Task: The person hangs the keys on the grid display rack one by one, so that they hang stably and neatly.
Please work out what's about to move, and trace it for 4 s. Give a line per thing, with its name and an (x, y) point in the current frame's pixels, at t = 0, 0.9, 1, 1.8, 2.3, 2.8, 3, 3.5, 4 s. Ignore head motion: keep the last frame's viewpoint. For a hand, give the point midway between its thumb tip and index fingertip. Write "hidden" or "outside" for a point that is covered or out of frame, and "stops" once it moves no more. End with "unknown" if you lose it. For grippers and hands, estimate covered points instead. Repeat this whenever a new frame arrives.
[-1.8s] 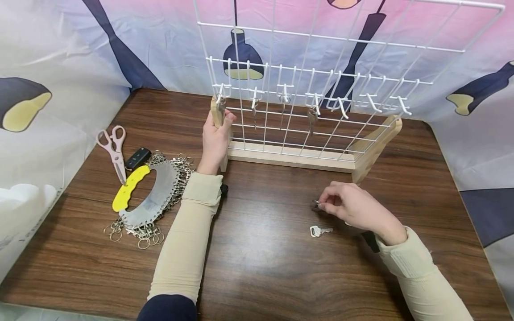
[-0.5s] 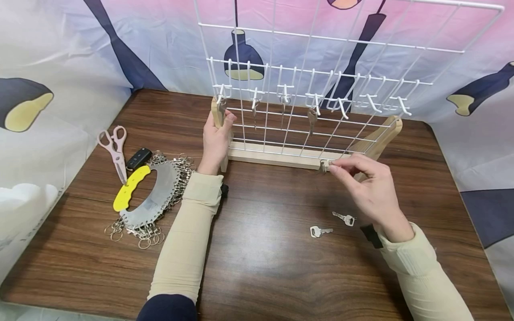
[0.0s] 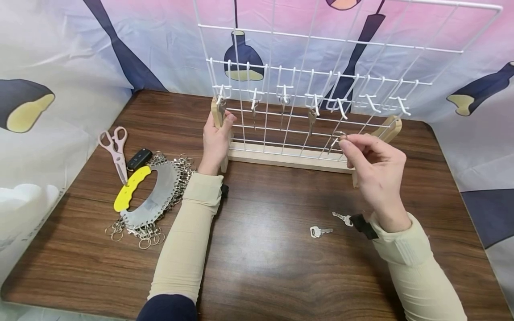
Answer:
silver key with ring: (336, 141) (342, 126) (342, 126) (338, 121) stops
right hand: (339, 141) (345, 125) (344, 125) (344, 131) (334, 173) (347, 210) (352, 215) (350, 222) (349, 221)

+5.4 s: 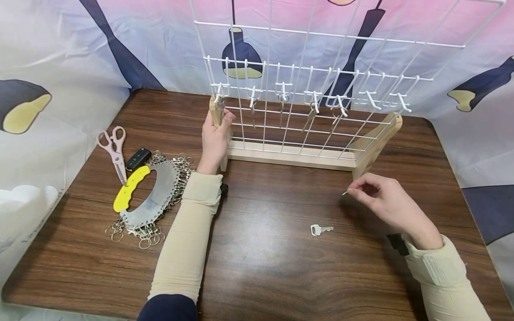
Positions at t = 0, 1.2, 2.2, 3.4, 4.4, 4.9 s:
silver key with ring: (346, 192) (353, 158) (370, 125) (370, 120) (364, 117) (364, 117)
right hand: (345, 192) (358, 154) (373, 120) (370, 114) (335, 163) (312, 218)

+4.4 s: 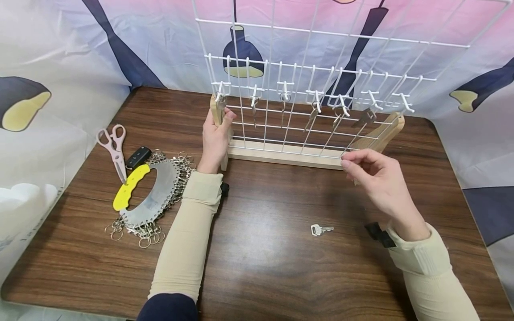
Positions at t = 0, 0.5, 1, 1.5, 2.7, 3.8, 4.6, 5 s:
silver key with ring: (320, 230) (320, 230) (316, 230) (315, 230) (316, 228) (317, 223) (320, 215) (334, 205)
right hand: (337, 163) (313, 218) (308, 232) (308, 231) (309, 229) (309, 223) (320, 209) (330, 198)

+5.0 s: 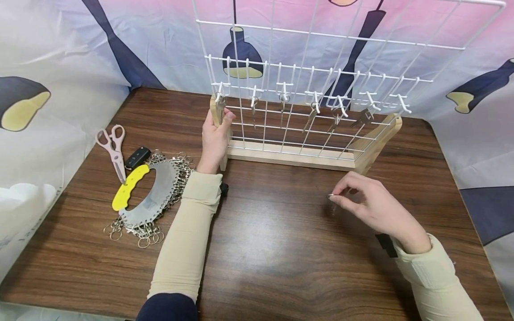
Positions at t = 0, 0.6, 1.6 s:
silver key with ring: (333, 204) (348, 174) (399, 133)
right hand: (328, 198) (354, 168) (413, 118)

